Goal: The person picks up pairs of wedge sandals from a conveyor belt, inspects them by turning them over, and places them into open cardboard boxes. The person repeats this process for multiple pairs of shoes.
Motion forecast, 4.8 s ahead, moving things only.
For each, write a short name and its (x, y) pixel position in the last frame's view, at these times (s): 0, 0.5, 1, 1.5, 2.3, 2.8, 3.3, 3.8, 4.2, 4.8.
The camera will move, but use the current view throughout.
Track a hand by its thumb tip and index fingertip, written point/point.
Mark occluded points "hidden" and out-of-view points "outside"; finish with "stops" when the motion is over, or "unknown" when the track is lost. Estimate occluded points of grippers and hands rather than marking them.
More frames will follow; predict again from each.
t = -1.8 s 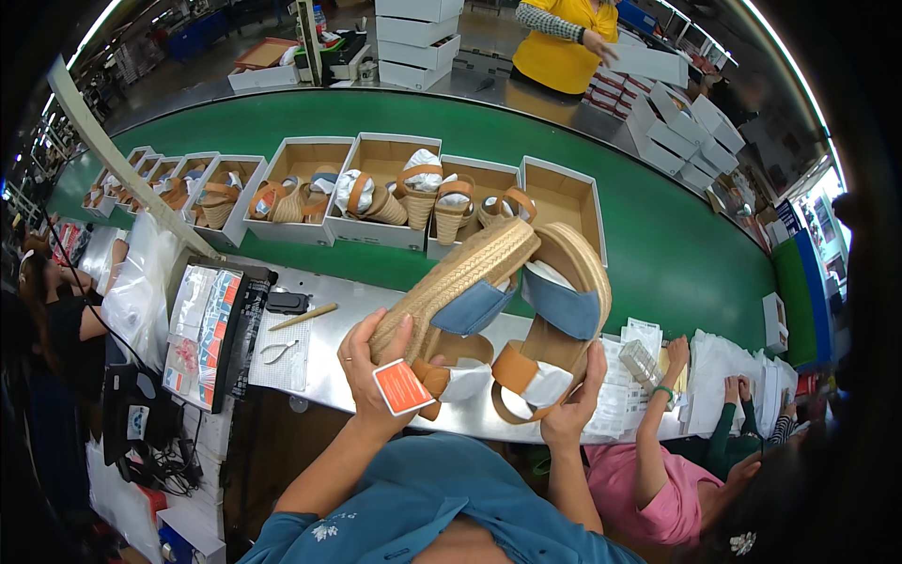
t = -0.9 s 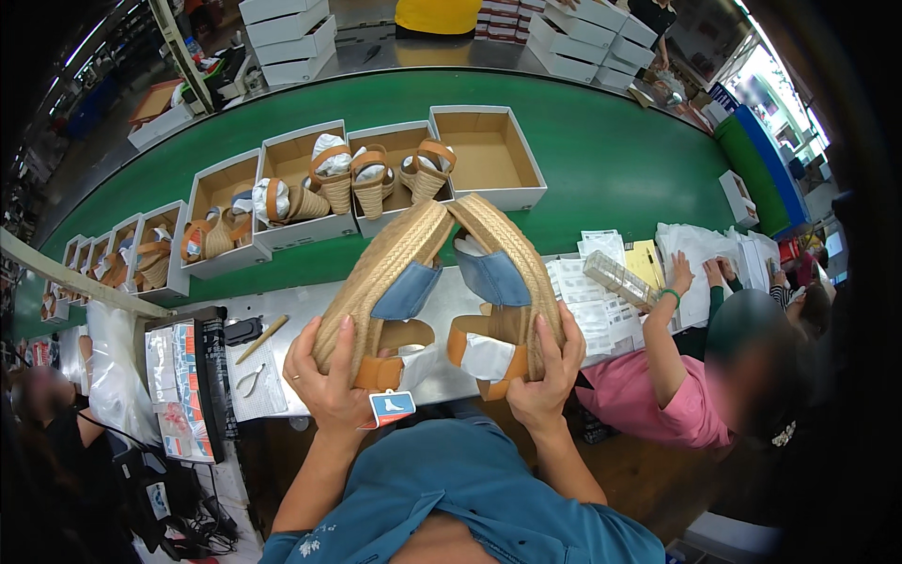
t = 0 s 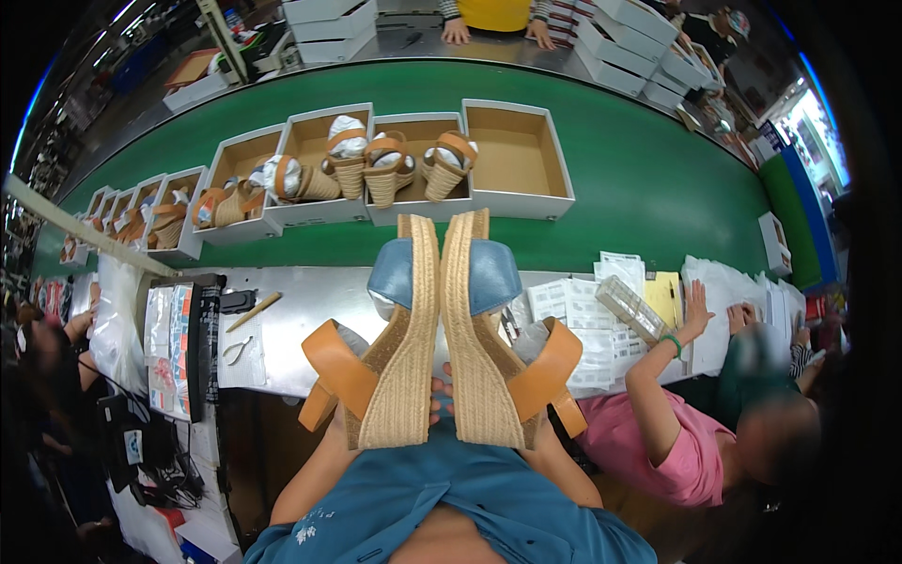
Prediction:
blue and tan wedge sandal with hang tag: (390, 345) (371, 358) (362, 360) (416, 338) (482, 310) (429, 327) (414, 331) (406, 342) (441, 337) (451, 332)
blue and tan wedge sandal: (493, 343) (465, 323) (428, 310) (428, 310) (428, 310) (428, 310) (428, 310) (428, 310) hidden hidden
left hand: (355, 360)/(419, 359) (329, 380)/(397, 371) (311, 392)/(387, 379) (435, 418)/(424, 360) (260, 363)/(254, 361) (248, 350)/(247, 352) (343, 301)/(345, 289) (353, 311)/(354, 279) (319, 280)/(322, 242) (394, 336)/(341, 244)
right hand: (514, 359)/(465, 347) (492, 351)/(465, 344) (467, 353)/(466, 325) unknown

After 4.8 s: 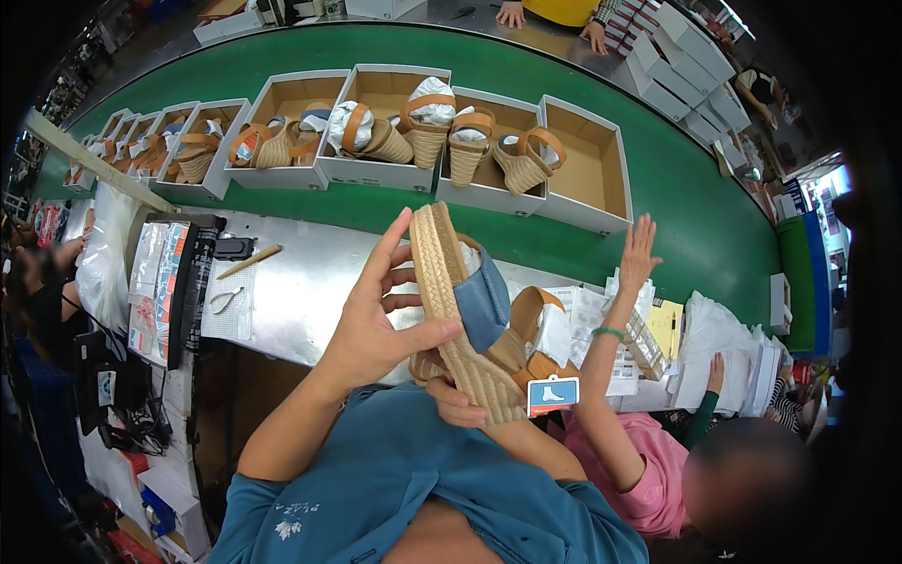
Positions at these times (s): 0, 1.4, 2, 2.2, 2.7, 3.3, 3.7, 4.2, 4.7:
blue and tan wedge sandal with hang tag: (476, 321) (610, 171) (610, 171) (610, 171) (610, 171) (610, 171) (618, 159) (610, 67) (602, 37)
blue and tan wedge sandal: hidden (440, 302) (446, 263) (468, 260) (609, 160) (588, 145) (588, 136) (589, 56) (581, 27)
open white shoebox: (584, 165) (584, 165) (584, 165) (584, 165) (584, 165) (584, 165) (609, 127) (598, 60) (587, 39)
left hand: (454, 328)/(401, 213) (419, 309)/(418, 304) (420, 306)/(431, 250) (423, 316)/(450, 267) (462, 313)/(476, 278) (393, 333)/(397, 310) (388, 333)/(391, 308) (375, 359)/(382, 340) (433, 279)/(434, 244)
right hand: (479, 340)/(427, 363) (494, 286)/(489, 280) (557, 276)/(516, 263) (564, 262)/(516, 258) (650, 237)/(634, 210) (576, 181)/(593, 169) (591, 198)/(590, 200) (601, 102)/(603, 107) (607, 170)/(601, 172)

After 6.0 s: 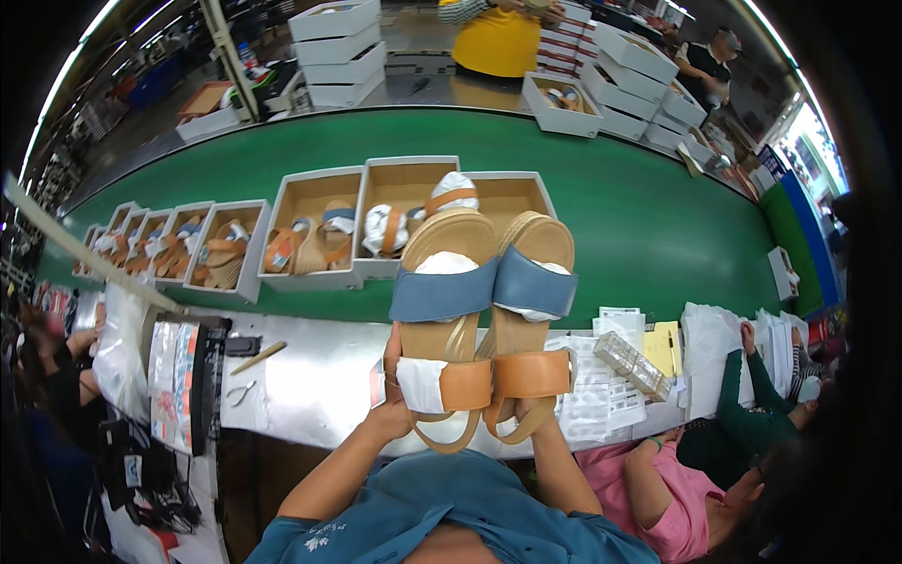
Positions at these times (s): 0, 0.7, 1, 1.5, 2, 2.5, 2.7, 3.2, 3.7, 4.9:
blue and tan wedge sandal with hang tag: (443, 327) (360, 355) (361, 357) (386, 370) (383, 399) (361, 410) (374, 411) (372, 450) (367, 437) (313, 403)
blue and tan wedge sandal: (530, 321) (488, 353) (491, 347) (512, 357) (488, 398) (468, 390) (448, 404) hidden hidden (411, 396)
left hand: (450, 397)/(393, 320) (371, 416)/(321, 377) (376, 414)/(331, 378) (360, 418)/(357, 372) (345, 419)/(396, 403) (321, 424)/(384, 409) (334, 424)/(393, 416) (317, 463)/(356, 447) (345, 478)/(357, 421) (300, 430)/(342, 410)
right hand: (506, 378)/(500, 367) (500, 393)/(545, 352) (505, 389)/(548, 353) (525, 400)/(513, 373) (505, 407)/(448, 409) (487, 403)/(461, 395) (449, 414)/(446, 406) (413, 458)/(403, 370) (410, 397)/(427, 321) (424, 444)/(434, 406)

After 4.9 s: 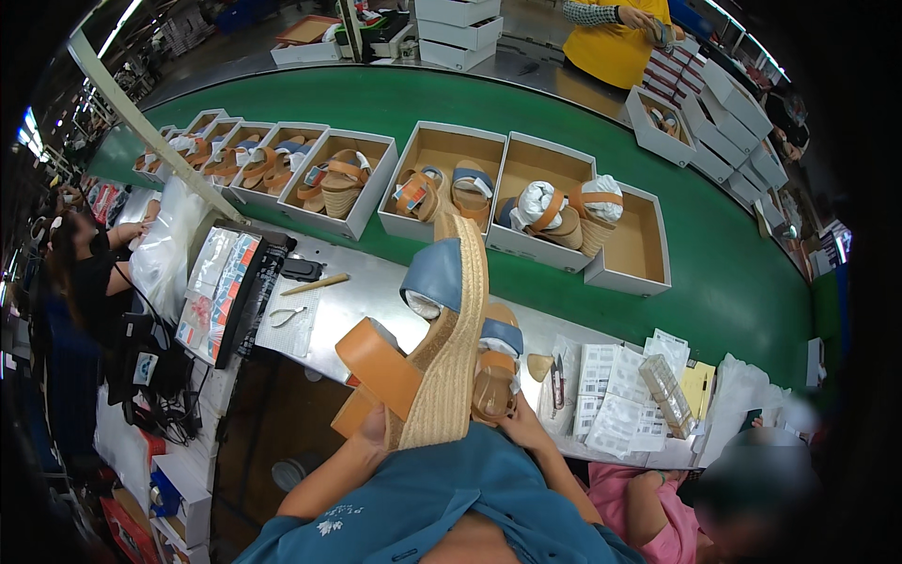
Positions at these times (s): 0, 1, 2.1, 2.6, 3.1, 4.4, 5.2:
blue and tan wedge sandal with hang tag: (427, 345) (435, 345) (454, 344) (447, 342) (447, 342) (449, 344) (397, 342)
blue and tan wedge sandal: (495, 364) (543, 359) (500, 352) (491, 340) stops
open white shoebox: (629, 240) (629, 240) (629, 240) (620, 225) (604, 228) (549, 221) (549, 221)
left hand: (394, 370)/(436, 360) (396, 355)/(451, 362) (443, 363)/(442, 354) (343, 356)/(345, 354) (301, 330)/(294, 326) (439, 405)/(412, 351) (371, 360)/(372, 323)
right hand: (487, 413)/(501, 379) (546, 375)/(512, 358) (494, 392)/(500, 375) (627, 258)/(634, 253) (598, 251)/(593, 247) (539, 401)/(552, 384) (428, 388)/(450, 323)

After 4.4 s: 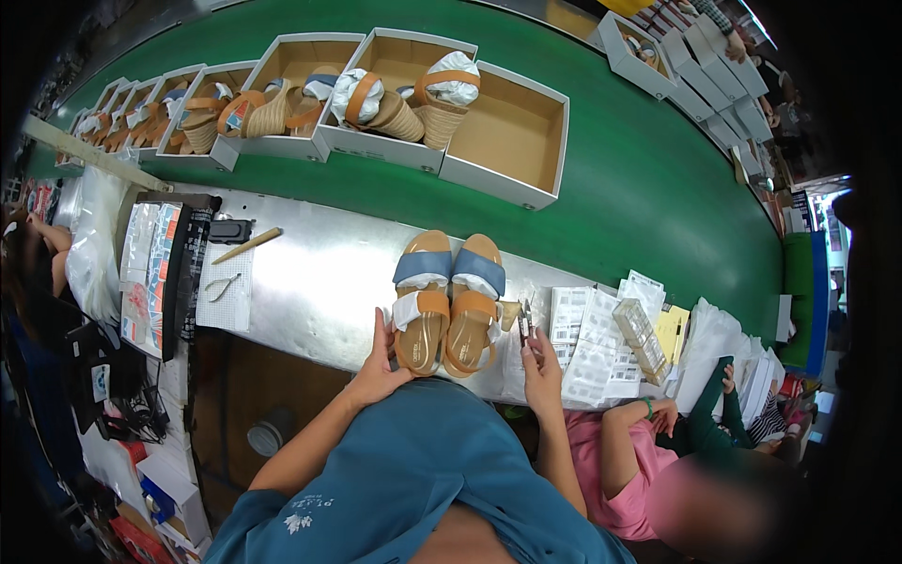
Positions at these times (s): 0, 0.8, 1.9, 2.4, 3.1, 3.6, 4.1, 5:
blue and tan wedge sandal with hang tag: (421, 302) (366, 331) (514, 235) (460, 319) (415, 328) (395, 372) (401, 331) (358, 321)
left hand: (417, 369)/(379, 309) (336, 346)/(329, 292) (352, 342)/(349, 339) (386, 326)/(404, 320) (395, 289)/(411, 257) (373, 338)/(390, 223) (303, 277)/(306, 248) (322, 373)/(376, 317)
right hand: (525, 352)/(536, 331) (413, 386)/(430, 298) (526, 297)/(582, 239) (500, 336)/(529, 253) (459, 348)/(476, 275) (434, 379)/(440, 314) (432, 353)/(445, 290) (427, 358)/(445, 296)

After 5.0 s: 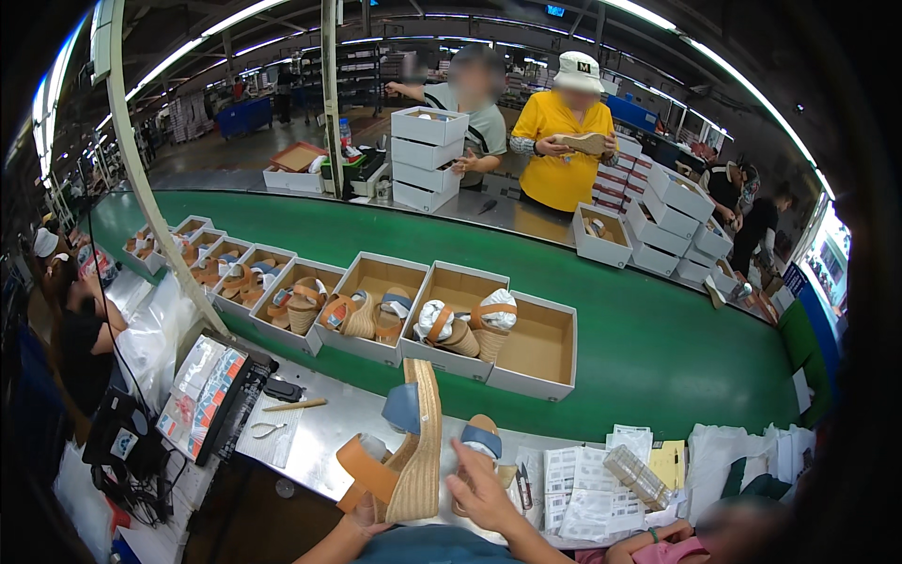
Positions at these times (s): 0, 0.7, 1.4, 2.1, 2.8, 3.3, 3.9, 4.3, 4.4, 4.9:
blue and tan wedge sandal with hang tag: (402, 448) (361, 436) (393, 446) (388, 459) (379, 451) (382, 437) (336, 382) (414, 402) (422, 405) (400, 443)
blue and tan wedge sandal: (481, 448) (477, 466) (485, 445) (483, 457) (472, 455) (464, 441) (563, 398) (484, 401) (483, 405) (483, 445)
left hand: (369, 482)/(410, 458) (334, 478)/(384, 443) (358, 465)/(413, 456) (340, 477)/(405, 471) (336, 459)/(346, 430) (349, 452)/(350, 421) (335, 419)/(279, 387) (378, 427)/(401, 411) (392, 435)/(418, 421) (376, 444)/(414, 436)
right hand: (448, 478)/(462, 438) (479, 483)/(476, 480) (511, 454)/(444, 456) (502, 461)/(448, 468) (505, 451)/(498, 421) (479, 458)/(498, 412) (528, 432)/(570, 402) (509, 435)/(486, 414) (498, 438)/(472, 419) (501, 458)/(466, 444)

